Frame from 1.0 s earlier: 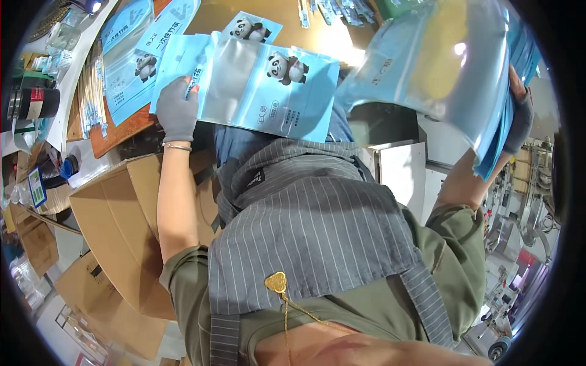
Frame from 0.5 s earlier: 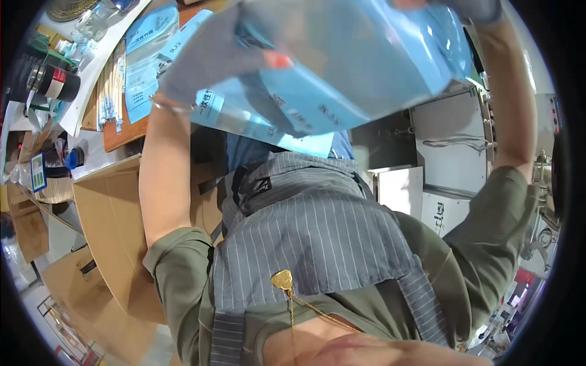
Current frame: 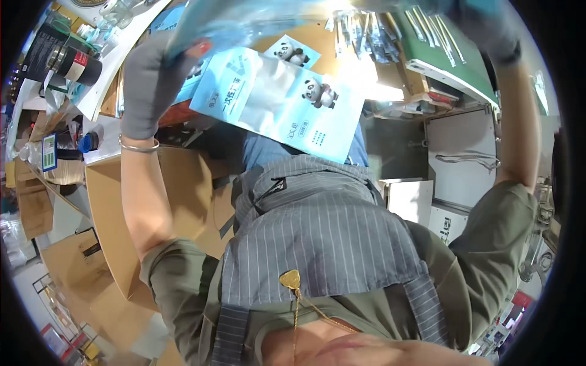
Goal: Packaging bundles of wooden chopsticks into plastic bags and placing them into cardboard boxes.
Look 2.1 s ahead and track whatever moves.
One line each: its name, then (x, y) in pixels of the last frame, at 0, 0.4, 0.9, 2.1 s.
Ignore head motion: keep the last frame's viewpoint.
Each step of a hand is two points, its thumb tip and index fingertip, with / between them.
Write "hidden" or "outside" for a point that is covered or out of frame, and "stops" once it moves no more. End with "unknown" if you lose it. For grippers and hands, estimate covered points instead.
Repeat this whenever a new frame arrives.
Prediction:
thin stack of blue panda-print bags: (279, 101) (276, 102) (279, 111) (178, 88)
left hand: (205, 53)/(207, 42) (243, 151)/(230, 145) (236, 111)/(234, 101) (147, 70)/(144, 77)
right hand: outside (347, 143)/(327, 124) (311, 95)/(309, 80) (167, 43)/(165, 29)

